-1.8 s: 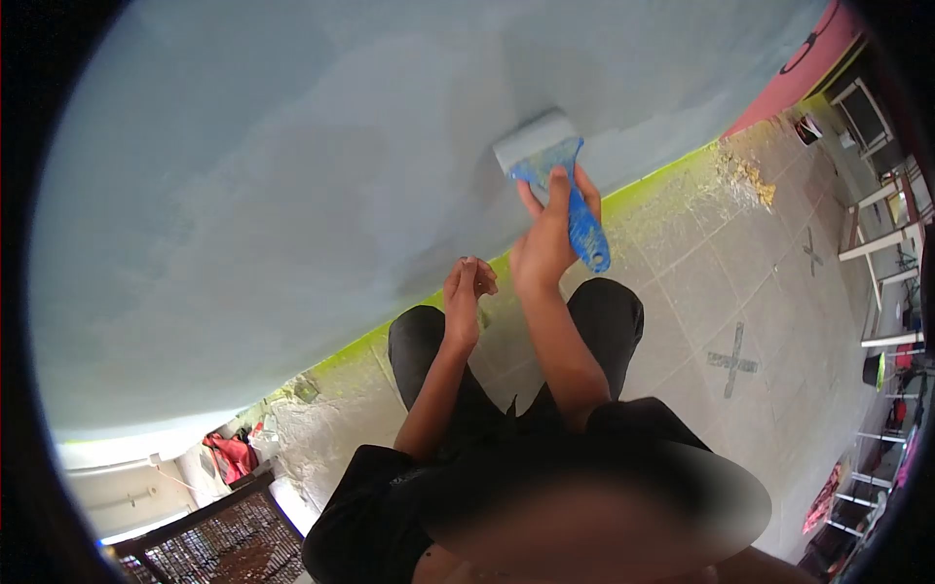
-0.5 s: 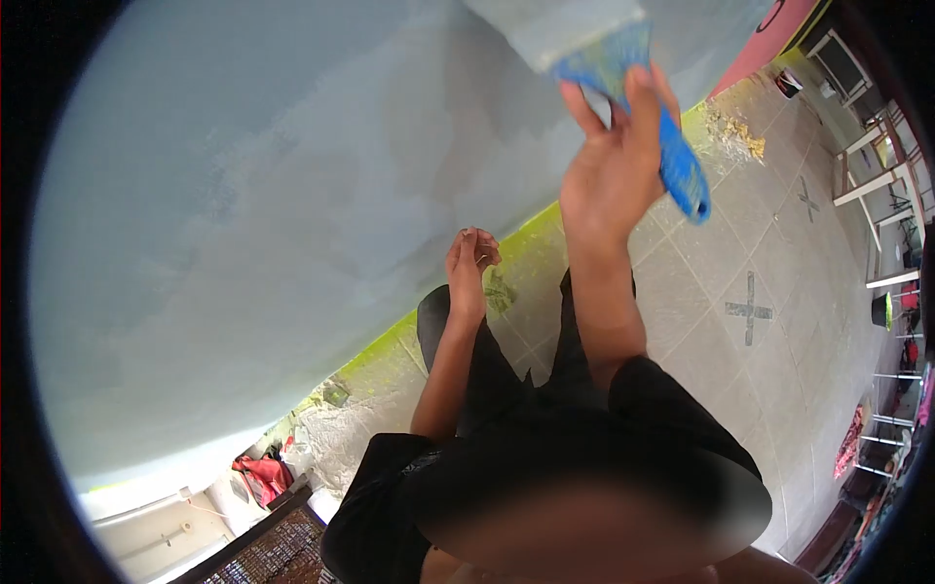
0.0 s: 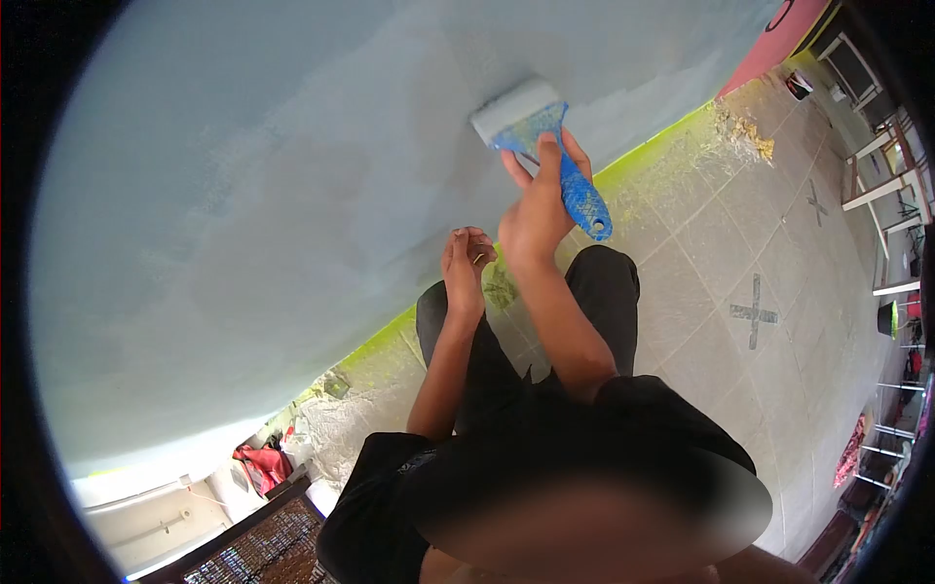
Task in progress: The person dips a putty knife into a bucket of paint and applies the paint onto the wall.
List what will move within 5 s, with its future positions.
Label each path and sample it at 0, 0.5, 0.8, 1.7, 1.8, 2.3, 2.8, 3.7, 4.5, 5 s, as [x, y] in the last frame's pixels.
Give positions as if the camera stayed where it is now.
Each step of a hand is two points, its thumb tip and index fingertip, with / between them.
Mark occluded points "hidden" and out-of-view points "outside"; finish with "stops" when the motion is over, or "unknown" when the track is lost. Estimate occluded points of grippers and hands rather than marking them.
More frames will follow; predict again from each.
wide paintbrush with blue handle: [536, 139] [546, 186] [507, 109] [455, 140] [437, 95] [493, 207] [466, 127] [510, 184] [571, 71] [593, 122]
left hand: [460, 230]/[478, 234] [476, 242]/[491, 245] [466, 242]/[483, 245] [442, 243]/[460, 243] [439, 241]/[456, 242] [433, 249]/[447, 250] [442, 249]/[457, 247] [440, 251]/[454, 252] [451, 244]/[464, 247] [454, 243]/[466, 245]
right hand: [553, 136]/[558, 133] [560, 186]/[565, 182] [527, 108]/[539, 96] [475, 143]/[485, 127] [470, 98]/[481, 76] [505, 218]/[512, 207] [503, 137]/[513, 108] [523, 188]/[529, 181] [600, 75]/[602, 70] [619, 121]/[627, 118]

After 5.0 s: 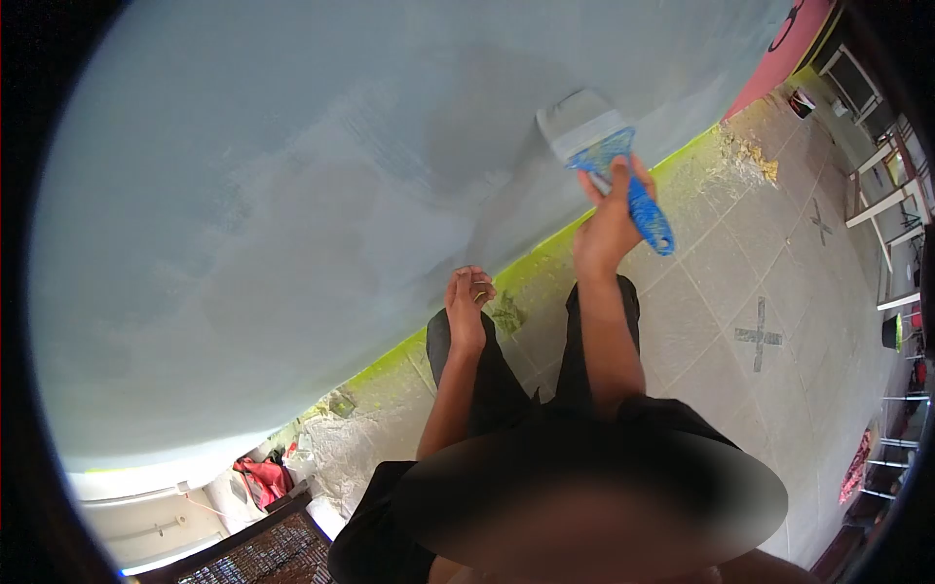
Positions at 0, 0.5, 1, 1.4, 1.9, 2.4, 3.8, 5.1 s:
wide paintbrush with blue handle: [603, 155] [627, 110] [517, 73] [567, 45] [468, 134] [536, 248] [358, 207] [812, 35]
left hand: [465, 270]/[477, 273] [464, 267]/[478, 269] [461, 268]/[474, 271] [460, 263]/[475, 267] [445, 276]/[461, 276] [444, 289]/[458, 291] [432, 288]/[446, 287] unknown
right hand: [629, 154]/[635, 151] [658, 123]/[659, 113] [551, 72]/[560, 60] [617, 64]/[618, 47] [492, 142]/[505, 123] [553, 250]/[555, 243] [378, 247]/[378, 247] [832, 27]/[800, 29]

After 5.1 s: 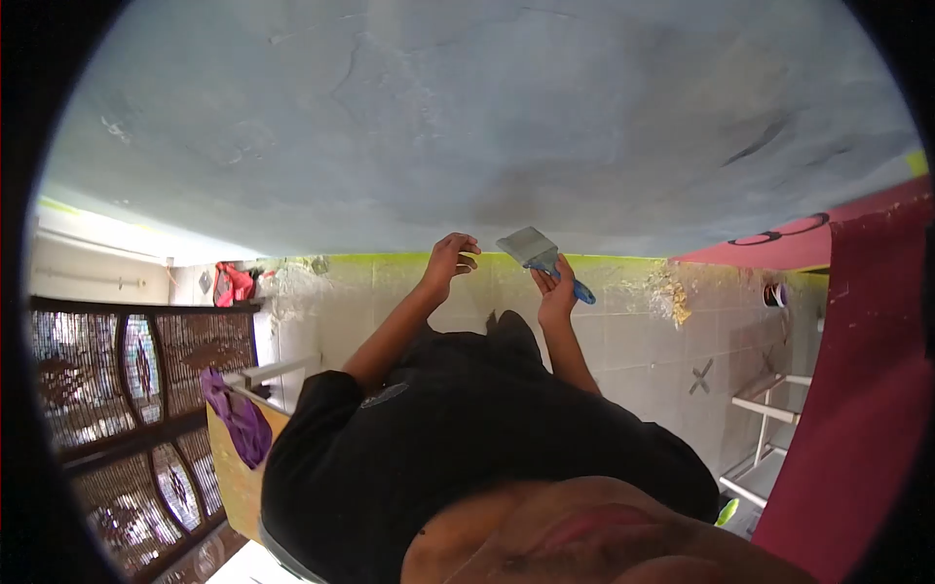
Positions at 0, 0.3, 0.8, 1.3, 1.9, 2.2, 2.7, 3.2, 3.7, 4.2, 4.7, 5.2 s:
wide paintbrush with blue handle: [544, 261] [555, 264] [507, 359] [501, 474] [524, 545] [506, 566] outside [321, 545] [315, 545] [325, 563] [310, 547] outside
left hand: [465, 237]/[474, 243] [481, 286]/[491, 290] [456, 396]/[467, 395] [435, 488]/[445, 485] [440, 562]/[446, 556] [392, 569]/[394, 553] [362, 583]/[365, 569] outside [353, 582]/[375, 583] [353, 583]/[367, 574] stops
right hand: [561, 264]/[558, 256] [572, 260]/[563, 259] [530, 349]/[513, 353] [526, 471]/[507, 471] [544, 546]/[530, 546] [524, 567]/[513, 565] outside [307, 545]/[311, 537] [311, 548]/[318, 540] [313, 563]/[319, 556] [313, 552]/[306, 543] outside/[321, 582]

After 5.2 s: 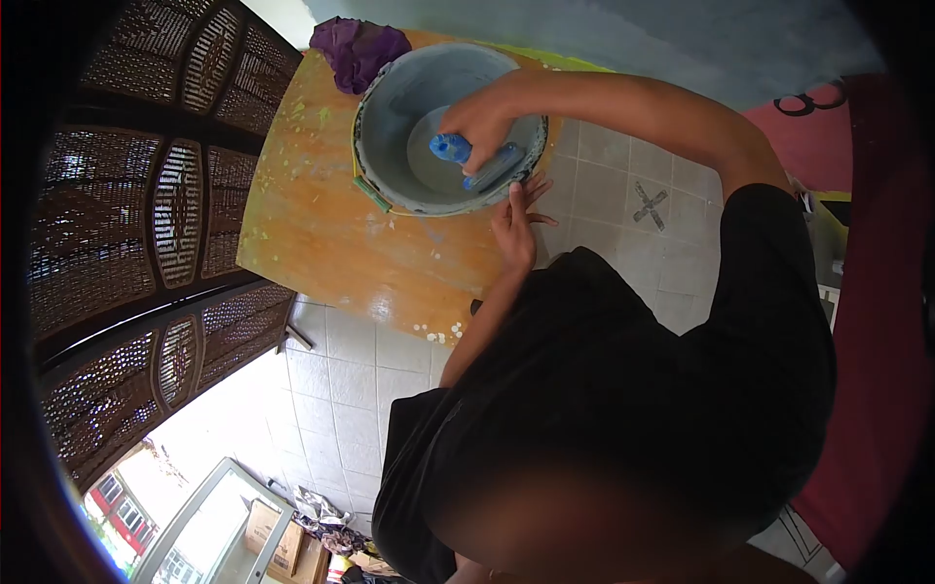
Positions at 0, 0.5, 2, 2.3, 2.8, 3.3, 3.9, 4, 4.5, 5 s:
wide paintbrush with blue handle: [479, 158] [477, 111] [753, 146] [761, 124] [755, 69] [742, 56] [730, 50] [729, 48] [751, 30] [788, 19]
left hand: [513, 184]/[536, 179] [514, 185]/[535, 178] [714, 134]/[713, 147] [718, 77]/[717, 88] [720, 29]/[719, 38] [735, 22]/[734, 30] [721, 13]/[721, 21] stops
right hand: [472, 174]/[473, 151] [463, 99]/[478, 101] [760, 157]/[756, 152] [767, 135]/[764, 131] [760, 76]/[755, 76] [746, 60]/[742, 60] [733, 51]/[731, 54] [732, 50]/[731, 51] [755, 33]/[752, 33] [794, 26]/[791, 25]

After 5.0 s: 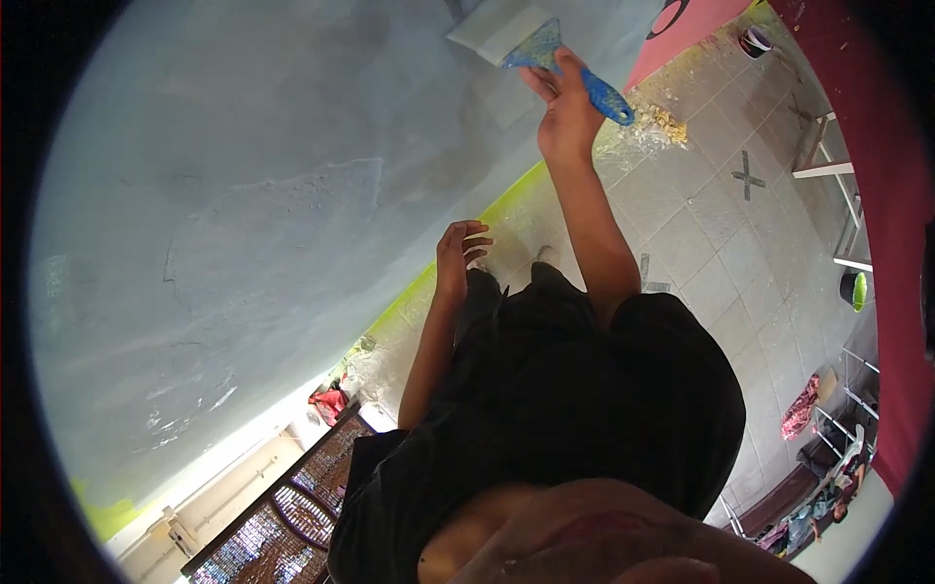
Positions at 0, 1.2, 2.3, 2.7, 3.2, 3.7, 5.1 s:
wide paintbrush with blue handle: [535, 51] [510, 67] [552, 62] [527, 54] outside [552, 112] [447, 71]
left hand: [461, 224]/[477, 224] [459, 240]/[475, 240] [447, 243]/[463, 241] [450, 242]/[465, 240] [444, 239]/[461, 237] [451, 237]/[466, 235] [424, 247]/[439, 244]
right hand: [564, 57]/[557, 51] [522, 62]/[521, 57] [563, 58]/[562, 54] [531, 47]/[534, 45] outside [561, 109]/[559, 106] [464, 65]/[469, 58]

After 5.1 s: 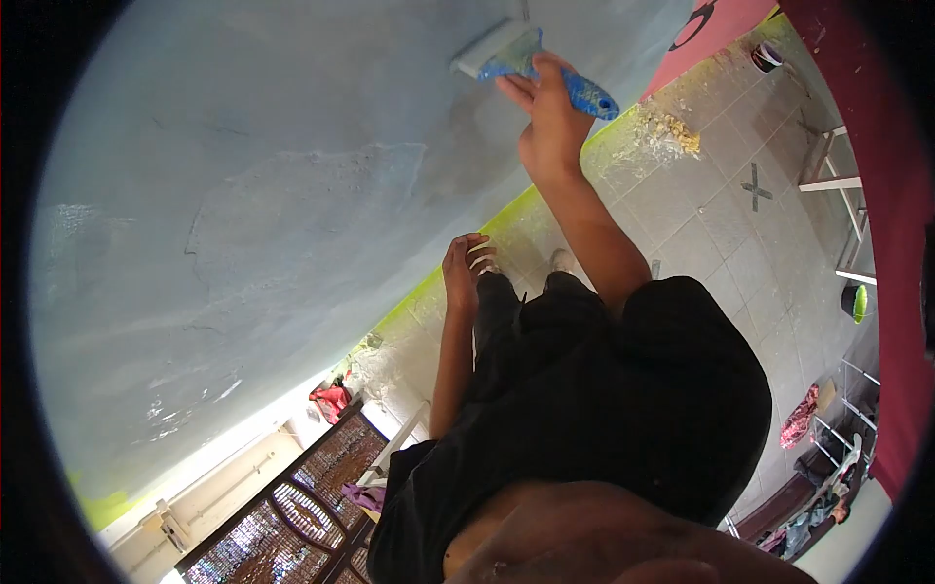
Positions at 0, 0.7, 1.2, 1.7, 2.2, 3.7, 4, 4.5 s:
wide paintbrush with blue handle: [519, 61] [569, 128] [486, 144] [426, 50] [510, 183] [448, 207] [437, 228] [542, 168]
left hand: [461, 238]/[476, 236] [473, 241]/[488, 240] [442, 237]/[458, 237] [429, 237]/[446, 236] [421, 248]/[438, 249] [411, 257]/[424, 259] [412, 254]/[428, 258] [433, 249]/[447, 257]
right hand: [539, 58]/[538, 52] [584, 134]/[581, 126] [491, 141]/[492, 134] [464, 48]/[464, 35] [510, 181]/[513, 176] [449, 210]/[453, 201] [450, 234]/[453, 219] [545, 169]/[546, 164]

